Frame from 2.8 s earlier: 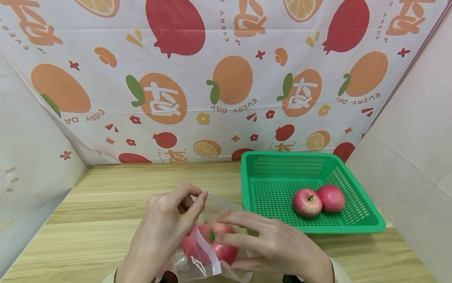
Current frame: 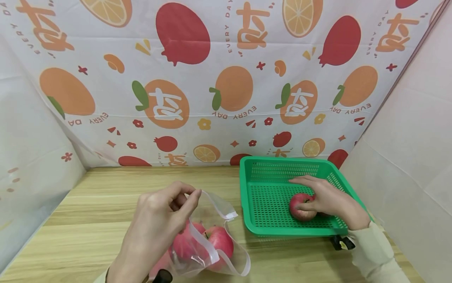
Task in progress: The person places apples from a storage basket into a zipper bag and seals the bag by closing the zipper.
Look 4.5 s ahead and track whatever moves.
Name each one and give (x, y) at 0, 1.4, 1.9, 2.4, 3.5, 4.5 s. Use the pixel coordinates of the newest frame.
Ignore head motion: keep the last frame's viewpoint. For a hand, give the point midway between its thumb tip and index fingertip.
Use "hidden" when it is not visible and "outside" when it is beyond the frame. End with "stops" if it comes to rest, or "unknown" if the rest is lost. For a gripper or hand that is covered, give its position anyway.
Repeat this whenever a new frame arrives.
red apple: (302, 208) (302, 208) (302, 208) (302, 208) (301, 208) (293, 203)
right hand: (282, 196) (282, 200) (281, 202) (281, 206) (283, 209) (278, 206)

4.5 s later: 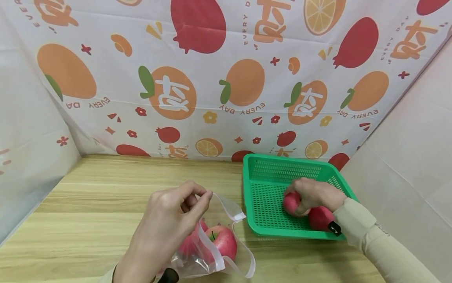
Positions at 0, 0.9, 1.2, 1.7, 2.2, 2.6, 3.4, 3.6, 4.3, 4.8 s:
clear zipper bag: (210, 239) (212, 239) (212, 239) (214, 239) (216, 240) (218, 239) (220, 237) (221, 238) (217, 244) (215, 247)
red apple: (295, 204) (292, 197) (294, 193) (295, 186) (296, 187) (299, 190) (300, 204) (295, 209) (263, 227) (249, 234)
right hand: (280, 207) (277, 202) (279, 197) (282, 191) (283, 193) (286, 196) (287, 214) (282, 221) (250, 242) (235, 251)

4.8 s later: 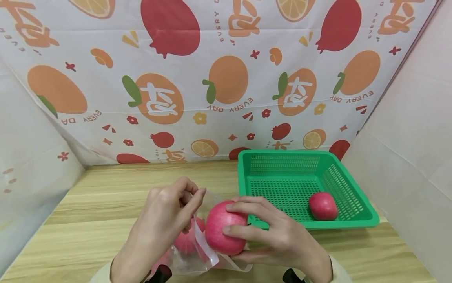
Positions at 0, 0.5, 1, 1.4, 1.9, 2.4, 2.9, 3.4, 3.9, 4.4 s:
red apple: (227, 228) (216, 236) (214, 231) hidden hidden hidden hidden hidden hidden hidden
right hand: (216, 247) (207, 253) (202, 248) (206, 237) (217, 225) (244, 201) (267, 192) (283, 191) (295, 199) (298, 205)

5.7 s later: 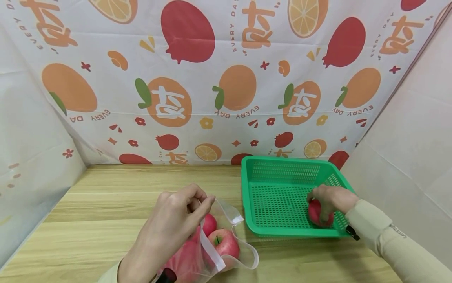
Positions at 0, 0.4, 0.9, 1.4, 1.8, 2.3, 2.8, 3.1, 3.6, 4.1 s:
red apple: (321, 213) (318, 207) (315, 200) (313, 194) (310, 193) (307, 191) (307, 197) (311, 200) (307, 215) (293, 221)
right hand: (307, 213) (303, 211) (300, 204) (296, 197) (293, 195) (292, 193) (288, 200) (289, 204) (274, 218) (261, 227)

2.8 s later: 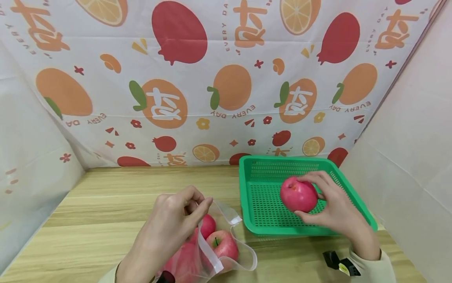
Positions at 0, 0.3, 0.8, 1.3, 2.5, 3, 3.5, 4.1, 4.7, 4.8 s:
clear zipper bag: (207, 247) (208, 247) (210, 248) (210, 248) (205, 247) (201, 248) (197, 248) (200, 247) (197, 245) (196, 245)
red apple: (299, 196) (299, 198) (280, 211) (267, 218) (241, 239) (234, 242) (225, 238) hidden hidden hidden
left hand: (198, 208) (199, 209) (200, 210) (200, 210) (201, 211) (200, 210) (197, 208) (194, 207) (189, 205) (188, 205)
right hand: (285, 199) (286, 203) (269, 217) (256, 227) (236, 250) (231, 251) (221, 248) (212, 244) (217, 227) (218, 227)

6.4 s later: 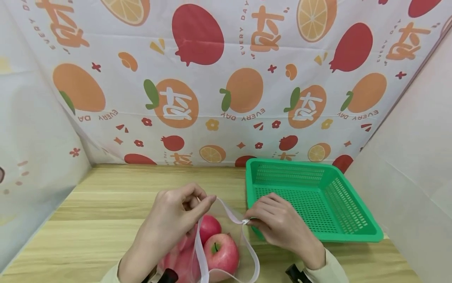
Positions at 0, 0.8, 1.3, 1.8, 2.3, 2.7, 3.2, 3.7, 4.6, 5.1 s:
clear zipper bag: (211, 244) (210, 242) (216, 233) (222, 225) (226, 223) (225, 220) (223, 217) (224, 210) (226, 205) (227, 204)
left hand: (198, 205) (191, 198) (181, 211) (177, 222) (175, 241) (164, 221) (158, 195) (157, 180) (171, 167) (180, 159)
right hand: (232, 221) (234, 216) (241, 206) (250, 195) (255, 191) (258, 189) (262, 185) (263, 179) (262, 172) (258, 172)

